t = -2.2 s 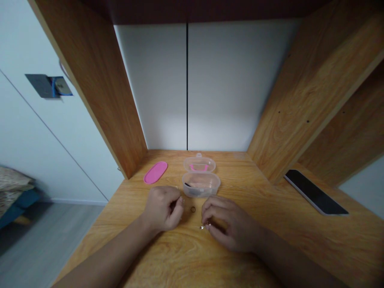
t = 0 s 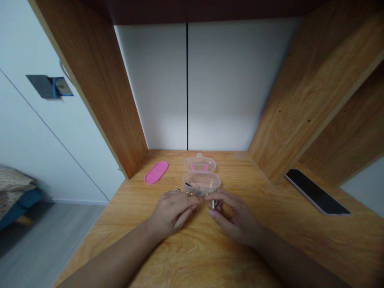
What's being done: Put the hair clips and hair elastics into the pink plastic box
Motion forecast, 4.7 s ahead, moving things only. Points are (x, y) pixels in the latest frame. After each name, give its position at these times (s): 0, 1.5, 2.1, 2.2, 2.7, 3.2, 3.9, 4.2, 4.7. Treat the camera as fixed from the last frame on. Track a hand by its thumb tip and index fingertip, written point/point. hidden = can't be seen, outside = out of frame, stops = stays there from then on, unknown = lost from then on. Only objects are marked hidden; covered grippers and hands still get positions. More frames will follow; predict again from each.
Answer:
gold metal hair clip: (192, 194) (199, 200) (199, 199) (198, 196) (200, 201) (200, 202) (201, 208) (200, 202) (199, 209)
gold metal hair clip: (213, 204) (207, 206) (208, 197) (209, 195) (209, 199) (208, 203) (209, 208) (209, 202) (207, 209)
left hand: (194, 206)/(201, 203) (198, 212)/(187, 230) (197, 209)/(186, 225) (195, 207)/(184, 224) (193, 213)/(186, 228) (193, 212)/(190, 223) (198, 206)/(201, 199) (199, 208)/(201, 204) (201, 217)/(196, 220)
right hand: (211, 211)/(206, 201) (205, 213)/(202, 212) (209, 200)/(205, 200) (211, 197)/(207, 197) (210, 203)/(204, 202) (207, 206)/(203, 197) (213, 206)/(203, 201) (210, 204)/(203, 200) (206, 212)/(208, 217)

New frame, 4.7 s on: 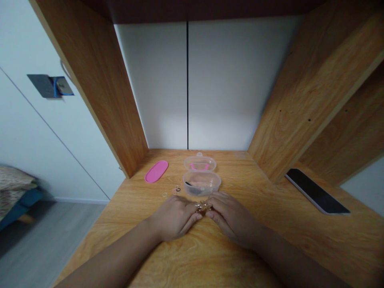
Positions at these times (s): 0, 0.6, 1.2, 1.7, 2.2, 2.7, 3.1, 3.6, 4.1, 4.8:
gold metal hair clip: (199, 208) (199, 199) (186, 182) (184, 175) (192, 185) (194, 184) stops
gold metal hair clip: (207, 207) (208, 197) (214, 183) (219, 177) (213, 184) (216, 180) (212, 182) (206, 185) stops
left hand: (201, 215)/(196, 218) (198, 207)/(196, 214) (189, 190)/(186, 206) (184, 184)/(180, 198) (190, 191)/(188, 198) (191, 192)/(194, 187) (187, 186)/(188, 177) (177, 178)/(180, 171) (173, 189)/(176, 182) (175, 187)/(173, 189)
right hand: (206, 210)/(208, 215) (207, 203)/(212, 219) (214, 192)/(217, 211) (220, 185)/(226, 204) (223, 187)/(223, 198) (223, 187)/(218, 190) (217, 186)/(213, 177) (216, 189)/(209, 185) stops

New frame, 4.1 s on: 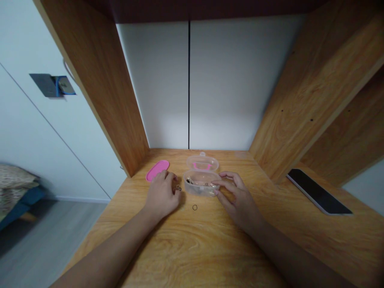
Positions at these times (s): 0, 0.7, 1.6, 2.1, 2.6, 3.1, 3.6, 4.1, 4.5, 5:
pink oval tray: (158, 170) (158, 170) (158, 170) (157, 170) (161, 166) (201, 177) (204, 178) stops
left hand: (174, 189)/(177, 182) (176, 187)/(174, 188) (173, 183)/(174, 185) (162, 176)/(159, 164) (160, 172)/(158, 160) (189, 191)/(198, 186) (188, 190)/(199, 184) (189, 189)/(190, 170) (189, 189)/(189, 168) (189, 190)/(192, 172)
right hand: (217, 190)/(211, 183) (219, 189)/(213, 183) (226, 191)/(216, 191) (224, 189)/(215, 187) (218, 188)/(213, 185) (217, 189)/(218, 183) (217, 189)/(214, 185) (218, 187)/(215, 186) stops

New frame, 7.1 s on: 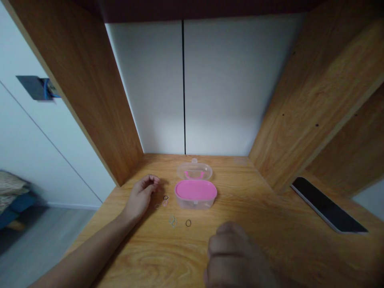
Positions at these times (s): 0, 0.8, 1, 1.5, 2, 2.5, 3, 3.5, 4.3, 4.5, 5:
black hair elastic: (166, 198) (170, 208) (171, 211) (170, 216) (170, 217) (172, 215) (171, 216) (174, 209) stops
cream hair elastic: hidden hidden hidden hidden hidden hidden hidden (176, 223) (179, 214) (179, 212) (178, 215)
pale pink hair elastic: (165, 203) hidden hidden hidden hidden (167, 215) (168, 216) (168, 212) (168, 206) hidden hidden
left hand: (157, 183)/(159, 182) (168, 209)/(170, 213) (169, 212)/(173, 215) (167, 219)/(171, 221) (169, 219)/(173, 219) (170, 218)/(175, 219) (172, 218)/(177, 221) (167, 207)/(175, 205) (166, 204)/(165, 209) (174, 211)/(172, 213) (176, 217)/(178, 213)

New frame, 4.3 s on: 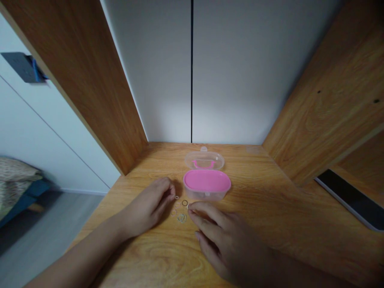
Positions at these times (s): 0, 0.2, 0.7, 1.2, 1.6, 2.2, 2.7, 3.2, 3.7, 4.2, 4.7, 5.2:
cream hair elastic: (189, 206) (189, 205) (188, 208) (188, 207) (192, 217) (192, 220) (209, 205) (220, 183) (218, 185) stops
pale pink hair elastic: (176, 198) hidden hidden hidden (189, 216) (190, 217) (180, 199) (168, 179) (178, 205) stops
pale green hair elastic: (182, 217) (182, 217) (182, 217) (182, 217) (182, 217) (182, 217) (182, 217) (182, 217) (182, 217) (184, 218) (186, 225) (187, 227)
pale green hair elastic: (180, 219) (180, 219) (180, 219) (180, 219) (180, 219) (180, 219) (180, 219) (180, 219) (180, 219) (182, 220) (186, 226) hidden
left hand: (174, 196)/(173, 201) (184, 204)/(182, 206) (186, 211)/(188, 206) (187, 210)/(189, 209) (192, 219)/(188, 217) (192, 224)/(184, 219) (180, 197)/(180, 201) (168, 180)/(168, 185) (172, 196)/(175, 196) (182, 221)/(187, 216) (184, 226)/(184, 228) (186, 228)/(186, 233)
right hand: (201, 233)/(186, 217) (203, 231)/(186, 214) (203, 233)/(186, 217) (206, 229)/(188, 221) (198, 225)/(191, 218) (197, 228)/(191, 223) (214, 205)/(212, 204) (221, 183)/(221, 184) (229, 189)/(224, 184) (200, 235)/(190, 233) (198, 235)/(187, 233) (196, 237)/(185, 237)

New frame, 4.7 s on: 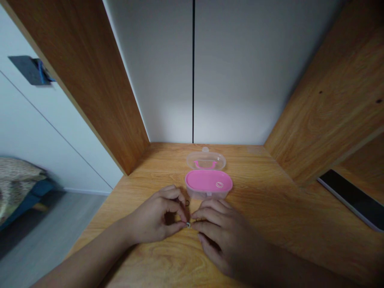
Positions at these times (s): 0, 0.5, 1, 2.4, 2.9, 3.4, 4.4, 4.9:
pale green hair elastic: (188, 224) (190, 226) (201, 216) hidden hidden (217, 222) (212, 207) (212, 204)
pale green hair elastic: (188, 226) hidden hidden (221, 276) hidden hidden hidden hidden
left hand: (186, 226)/(186, 228) (188, 227)/(188, 232) (189, 215)/(191, 218) (197, 233)/(194, 226) unknown
right hand: (200, 234)/(189, 233) (198, 237)/(187, 236) (203, 219)/(196, 215) (203, 218)/(193, 219) (201, 252)/(201, 258) (221, 224)/(218, 229) (217, 211)/(215, 214) (216, 206)/(214, 210)

